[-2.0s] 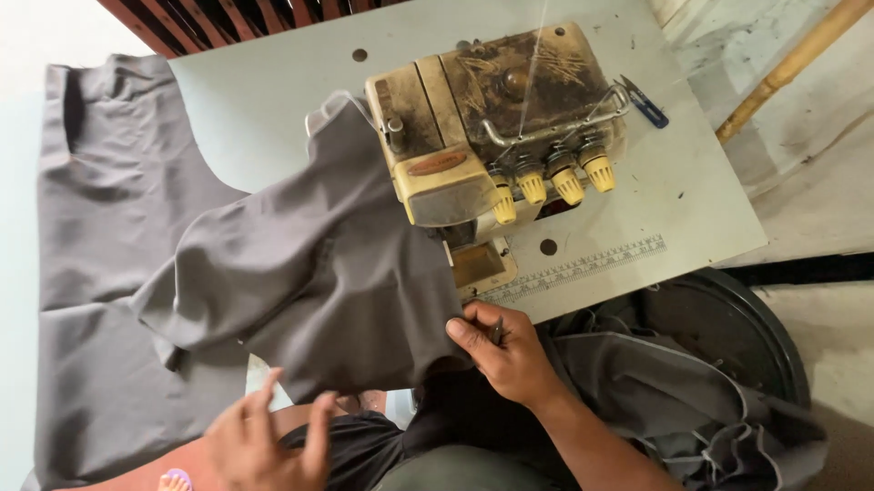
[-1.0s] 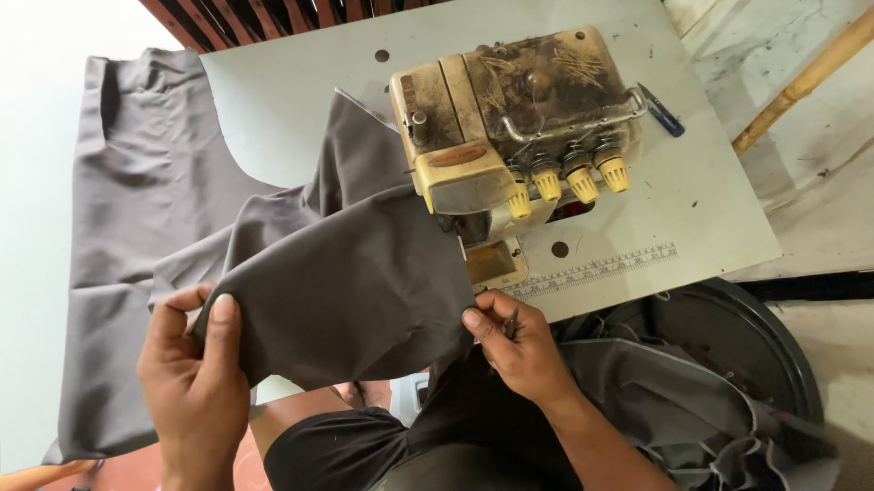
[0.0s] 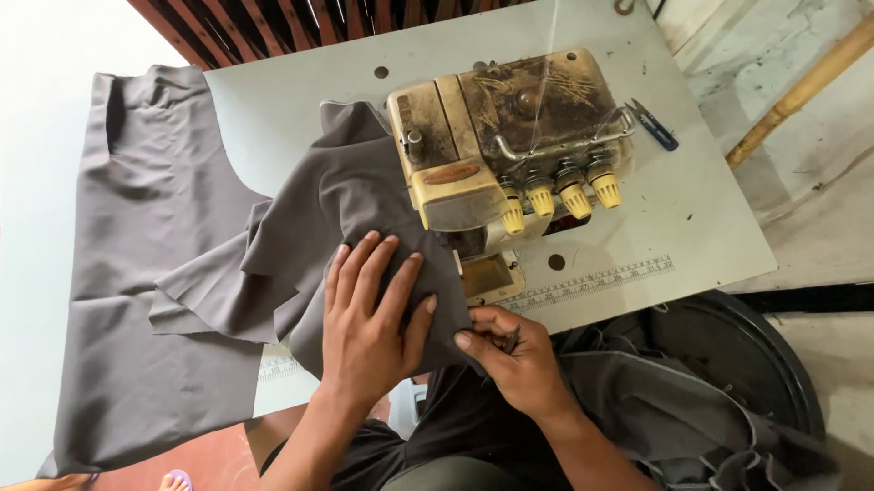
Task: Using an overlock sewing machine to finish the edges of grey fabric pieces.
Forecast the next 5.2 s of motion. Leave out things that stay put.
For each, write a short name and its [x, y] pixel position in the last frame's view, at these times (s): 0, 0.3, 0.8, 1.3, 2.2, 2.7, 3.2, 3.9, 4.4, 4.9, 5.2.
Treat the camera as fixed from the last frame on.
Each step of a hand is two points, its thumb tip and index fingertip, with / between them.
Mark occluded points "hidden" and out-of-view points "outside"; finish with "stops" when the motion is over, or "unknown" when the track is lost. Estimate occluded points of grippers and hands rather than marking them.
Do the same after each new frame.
grey fabric piece: [328, 239] [324, 232] [326, 227] [304, 217] [246, 276] [261, 257] [331, 421] [395, 352] [352, 331] [444, 299] [441, 300]
dark metal thread snips: [509, 341] [512, 339] [508, 336] [506, 282] [468, 271] [496, 250] [488, 299] [475, 386] [497, 283] [507, 346] [517, 346]
left hand: [430, 296]/[419, 263] [443, 301]/[425, 264] [449, 303]/[433, 272] [436, 269]/[413, 213] [398, 312]/[361, 323] [359, 330]/[351, 307] [473, 387]/[473, 361] [337, 342]/[334, 350] [441, 343]/[443, 290] [446, 317]/[424, 259] [449, 316]/[417, 256]
right hand: [460, 337]/[453, 317] [464, 336]/[455, 316] [459, 327]/[448, 319] [456, 275]/[451, 292] [465, 285]/[475, 268] [499, 265]/[496, 251] [532, 356]/[533, 324] [467, 367]/[466, 333] [444, 288]/[442, 294] [462, 342]/[449, 336] [470, 341]/[482, 365]

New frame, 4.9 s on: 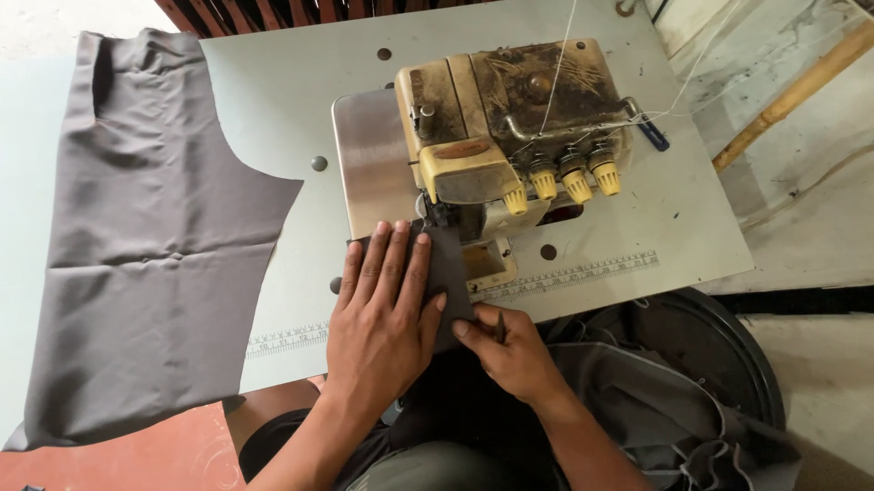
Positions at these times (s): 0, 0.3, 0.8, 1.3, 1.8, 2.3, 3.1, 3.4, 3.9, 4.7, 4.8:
grey fabric piece: [440, 280] [437, 280] [406, 287] [392, 271] [357, 277] [348, 274] [340, 260] [370, 255] [366, 252] [354, 239] [352, 238]
left hand: [442, 295]/[424, 236] [446, 295]/[417, 234] [390, 330]/[377, 310] [355, 385]/[344, 411] [287, 420]/[293, 430] [251, 357]/[258, 342] [196, 216]/[208, 234] [271, 274]/[187, 225] [267, 337]/[263, 329] [239, 202]/[220, 199] [235, 180]/[214, 169]
right hand: [454, 323]/[441, 318] [463, 322]/[474, 346] [454, 313]/[467, 337] [446, 314]/[483, 338] [447, 312]/[485, 337] [449, 312]/[482, 339] [453, 312]/[491, 338] [454, 313]/[495, 338] [452, 315]/[486, 344] [449, 312]/[492, 334] [449, 313]/[490, 335]

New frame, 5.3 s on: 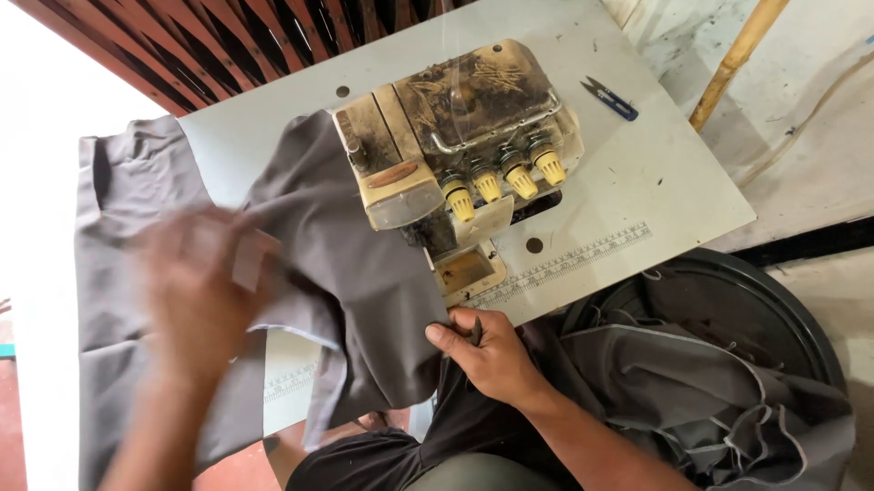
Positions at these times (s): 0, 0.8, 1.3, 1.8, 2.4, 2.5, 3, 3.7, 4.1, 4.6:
grey fabric piece: [348, 266] [293, 238] [255, 232] [232, 266] [183, 302] [215, 275] [370, 368] [610, 379] [566, 371] [578, 383]
grey fabric piece: [123, 300] [123, 300] [123, 300] [123, 300] [123, 300] [123, 300] [123, 300] [174, 330] [300, 412] [394, 387]
dark metal thread snips: [475, 331] [470, 304] [460, 281] [456, 304] [391, 276] [402, 281] hidden hidden hidden hidden
left hand: [262, 243]/[252, 229] [396, 318]/[409, 300] [380, 329]/[396, 261] [368, 307]/[345, 268] [303, 345]/[309, 337] [303, 329]/[294, 324] [419, 447]/[419, 391] [254, 313]/[239, 308] [207, 487]/[216, 482] [339, 396]/[336, 396]
right hand: [430, 329]/[476, 346] [427, 298]/[417, 319] [419, 273]/[422, 311] [462, 312]/[453, 291] [410, 287]/[401, 271] [418, 293]/[413, 280] [592, 446]/[567, 440] [721, 383]/[768, 312] [546, 422]/[521, 385] [550, 385]/[553, 333]

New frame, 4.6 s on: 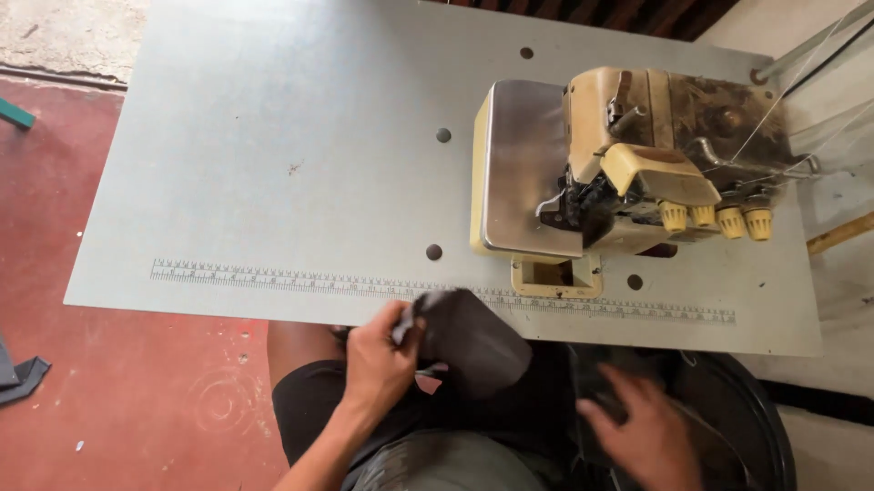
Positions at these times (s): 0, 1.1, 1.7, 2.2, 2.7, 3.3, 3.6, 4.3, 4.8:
grey fabric piece: [471, 341] [462, 244] [477, 261] [471, 255] [453, 270] [451, 275] [443, 260] [426, 243] [428, 231]
dark metal thread snips: hidden [558, 331] [574, 340] [572, 336] [579, 332] [583, 337] [588, 336] [597, 334] [596, 339]
left hand: [418, 325]/[414, 324] [554, 283]/[559, 237] [556, 278]/[557, 227] [548, 272]/[548, 219] [405, 380]/[373, 356] [381, 366]/[378, 379] [374, 345]/[368, 370] [380, 276]/[365, 213] [390, 231]/[378, 193]
right hand: [588, 406]/[607, 363] [514, 326]/[525, 342] [528, 329]/[550, 358] [527, 323]/[547, 355] [537, 312]/[543, 339] [538, 314]/[569, 348] [543, 311]/[570, 347] [557, 309]/[571, 344] [557, 313]/[570, 347]

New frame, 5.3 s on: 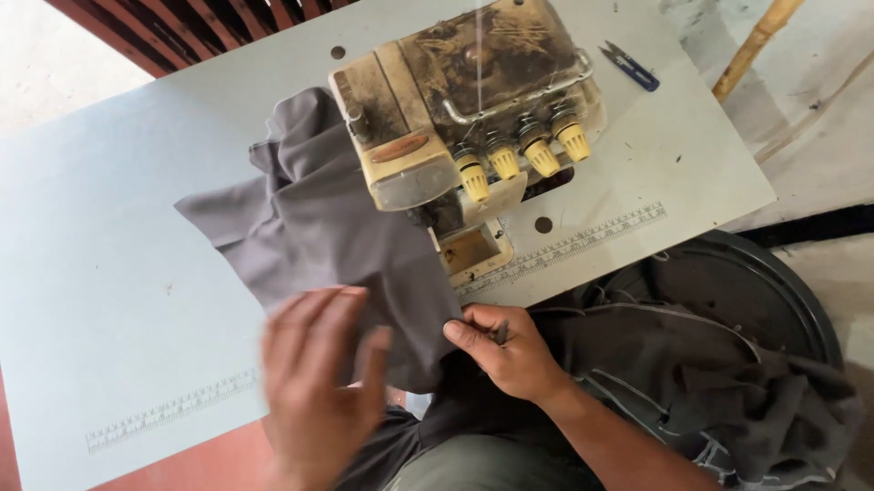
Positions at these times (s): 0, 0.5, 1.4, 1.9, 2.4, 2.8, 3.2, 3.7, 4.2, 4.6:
grey fabric piece: [335, 239] [318, 218] [312, 212] [305, 205] [286, 188] [263, 173] [247, 188] [245, 213] [271, 208] [420, 393]
dark metal thread snips: [500, 333] [500, 338] [504, 327] [499, 322] [494, 282] [480, 246] [473, 305] [389, 227] [418, 264] [442, 282]
left hand: [370, 328]/[349, 294] [412, 290]/[388, 243] [415, 283]/[395, 243] [418, 284]/[398, 253] [416, 270]/[378, 198] [400, 247]/[355, 144] [369, 196]/[312, 116] [352, 287]/[329, 299] [275, 251]/[264, 238] [398, 382]/[386, 390]
right hand: [449, 327]/[481, 350] [448, 331]/[476, 353] [449, 321]/[459, 339] [449, 316]/[441, 325] [441, 277]/[437, 290] [426, 242]/[441, 273] [470, 298]/[445, 290] [405, 244]/[402, 229] [428, 280]/[423, 259] [441, 411]/[421, 347]

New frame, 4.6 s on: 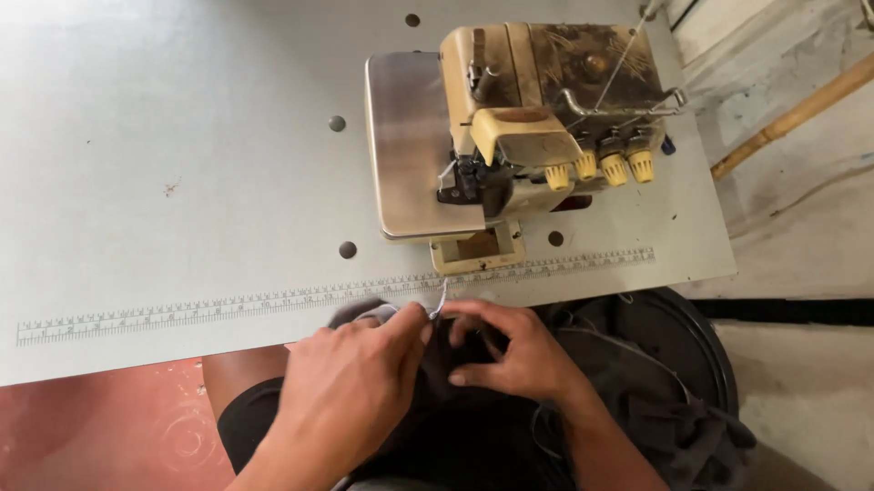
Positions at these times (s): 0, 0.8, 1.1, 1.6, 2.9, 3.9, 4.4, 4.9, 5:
grey fabric piece: [437, 355] [376, 280] [438, 246] [464, 267] [401, 253] [384, 242] [387, 241] [362, 231] [351, 231]
dark metal thread snips: [491, 255] [522, 298] [498, 278] [521, 304] [497, 307] [504, 314] stops
left hand: [425, 337]/[405, 344] [293, 265]/[272, 256] [442, 256]/[452, 211] [464, 263]/[459, 209] [363, 363]/[348, 366] [308, 379]/[311, 376] [276, 302]/[282, 310] [222, 173]/[204, 225] [205, 138]/[190, 198]
right hand: [450, 377]/[444, 313] [465, 312]/[456, 305] [458, 268]/[453, 275] [477, 301]/[506, 327] [458, 293]/[503, 313] [465, 298]/[501, 323] [463, 298]/[502, 322] [468, 294]/[495, 326] [467, 292]/[495, 324]

